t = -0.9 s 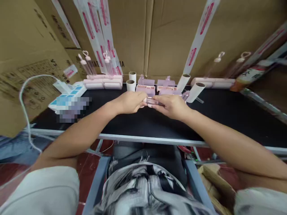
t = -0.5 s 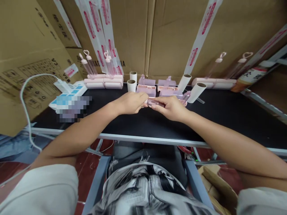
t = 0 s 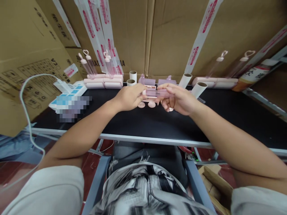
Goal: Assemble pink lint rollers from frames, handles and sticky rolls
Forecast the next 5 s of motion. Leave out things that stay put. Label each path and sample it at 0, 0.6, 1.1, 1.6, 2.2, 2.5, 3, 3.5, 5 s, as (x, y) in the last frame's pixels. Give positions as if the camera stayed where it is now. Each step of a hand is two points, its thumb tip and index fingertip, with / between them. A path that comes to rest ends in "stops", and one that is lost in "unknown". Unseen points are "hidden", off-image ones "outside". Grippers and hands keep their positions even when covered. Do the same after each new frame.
translucent purple handle: (158, 94) (166, 89) (151, 109) (149, 116) stops
pink heart-loop handle cap: (144, 93) (152, 98) hidden hidden (167, 118) stops
round pink end cap: (141, 105) (141, 105) (141, 105) (141, 105) (154, 95) (156, 96) (155, 97) (158, 92) (151, 88)
white sticky roll: (130, 83) (130, 83) (130, 83) (130, 83) (130, 83) (130, 83) (131, 89) (144, 90) (146, 92)
left hand: (145, 96)/(145, 92) (146, 90)/(149, 89) (136, 83)/(137, 84) (140, 99)/(141, 101) (152, 99)/(150, 101) (154, 101)/(153, 102) (134, 90)/(129, 81) (146, 97)/(148, 83) (152, 100)/(152, 80)
right hand: (164, 88)/(159, 90) (167, 89)/(163, 87) (149, 117)/(151, 112) (147, 121)/(146, 111) (151, 104)/(150, 92) (154, 102)/(151, 91) (154, 103)/(150, 92) (156, 99)/(154, 86) (154, 102)/(154, 86)

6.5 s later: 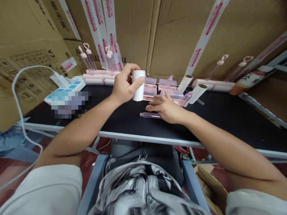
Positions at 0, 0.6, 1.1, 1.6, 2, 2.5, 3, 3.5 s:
round pink end cap: (139, 70) (139, 71) (137, 71) (142, 73) (143, 74) (154, 80) hidden hidden
round pink end cap: (152, 103) (152, 103) (155, 98) (156, 98) (156, 100) (153, 112) (172, 102) (178, 97)
white sticky roll: (139, 85) (139, 86) (145, 83) (150, 87) (150, 87) (154, 95) (176, 88) (179, 85)
left hand: (143, 79)/(141, 68) (144, 79)/(139, 70) (141, 68)/(138, 73) (145, 70)/(144, 76) (148, 73)/(145, 77) (157, 82)/(156, 82) (147, 86)/(148, 86) (146, 104)/(147, 99)
right hand: (157, 109)/(145, 111) (147, 118)/(145, 108) (156, 101)/(149, 94) (154, 105)/(157, 87) (153, 105)/(154, 88) (147, 118)/(160, 78) (163, 109)/(179, 73) (171, 105)/(184, 67)

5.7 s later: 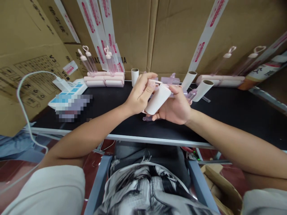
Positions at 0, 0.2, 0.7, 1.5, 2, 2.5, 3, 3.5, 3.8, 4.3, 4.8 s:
white sticky roll: (158, 99) (158, 104) (163, 104) (160, 105) (155, 98) (153, 99) (153, 99) (153, 99) (152, 99) (152, 99) (158, 99)
pink roller frame: (150, 91) (148, 98) (152, 95) (154, 96) (153, 89) (147, 90) (146, 91) (146, 91) (146, 91) (146, 91) (151, 98)
right hand: (168, 82)/(145, 96) (166, 90)/(147, 100) (159, 106)/(147, 101) (159, 102)/(149, 97) (161, 92)/(145, 95) (156, 93)/(148, 102) (156, 92)/(148, 102) (155, 93)/(149, 102) (155, 93)/(149, 102) (156, 92)/(148, 101) (162, 90)/(149, 103)

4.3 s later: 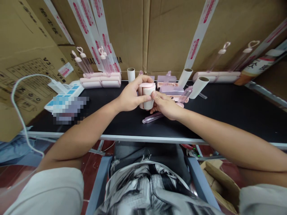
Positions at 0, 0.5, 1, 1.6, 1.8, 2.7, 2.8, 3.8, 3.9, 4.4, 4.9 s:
translucent purple handle: (153, 118) (153, 118) (153, 118) (146, 109) (147, 103) (151, 105) stops
white sticky roll: (148, 98) (154, 97) (133, 96) (129, 90) (131, 94) (134, 97) (134, 96) (134, 97) (134, 97) (137, 99) (136, 99)
pink roller frame: (142, 91) (147, 97) (138, 90) (137, 93) (138, 96) (140, 101) (141, 101) (139, 100) (140, 101) (142, 103) (142, 103)
left hand: (154, 100)/(152, 83) (145, 86)/(155, 84) (142, 79)/(137, 76) (143, 75)/(138, 77) (147, 80)/(142, 82) (154, 88)/(143, 86) (155, 89)/(143, 87) (153, 86)/(143, 87) (154, 88)/(144, 87) (157, 91)/(145, 88) (158, 92)/(144, 89)
right hand: (151, 91)/(145, 100) (157, 88)/(146, 102) (149, 97)/(149, 92) (147, 115)/(147, 113) (149, 108)/(149, 109) (150, 108)/(150, 104) (150, 108)/(151, 105) (149, 108)/(147, 99) (149, 109)/(146, 99) (150, 110)/(146, 102) (148, 110)/(150, 110)

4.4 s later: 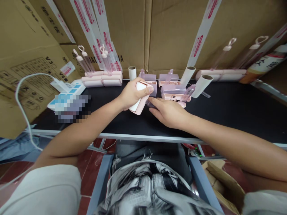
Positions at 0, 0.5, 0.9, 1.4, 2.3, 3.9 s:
translucent purple handle: (150, 104) (151, 105) (152, 106) (149, 111) (154, 103) (159, 98)
white sticky roll: (138, 97) (138, 98) (139, 99) (133, 106) (140, 93) (151, 84)
pink roller frame: (143, 102) (143, 102) (143, 103) (141, 109) (147, 98) (155, 88)
translucent purple roller cover: (154, 91) (154, 91) (154, 91) (154, 91) (142, 74) (150, 82)
right hand: (151, 109)/(147, 101) (149, 109)/(151, 109) (149, 110)/(152, 110) (146, 116)/(148, 116) (150, 108)/(152, 106) (153, 100)/(159, 102)

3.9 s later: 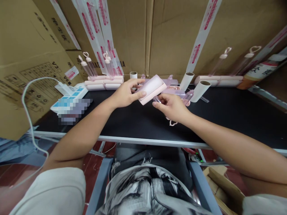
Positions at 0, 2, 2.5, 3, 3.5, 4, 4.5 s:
translucent purple handle: (159, 102) hidden hidden (83, 75) stops
pink heart-loop handle cap: (173, 122) hidden (77, 62) stops
pink roller frame: (155, 94) hidden (94, 88) stops
translucent purple roller cover: (150, 88) hidden (94, 91) stops
translucent purple handle: (188, 97) (188, 97) (188, 97) (188, 97) (188, 96) (171, 88) (163, 99)
pink heart-loop handle cap: hidden hidden hidden hidden (166, 92) (151, 91) (152, 94)
right hand: (153, 104)/(159, 106) (153, 103)/(149, 112) (146, 126)/(146, 126) (192, 81)/(192, 90) (181, 95)/(188, 98) (179, 83)/(179, 84) (164, 105)/(161, 102)

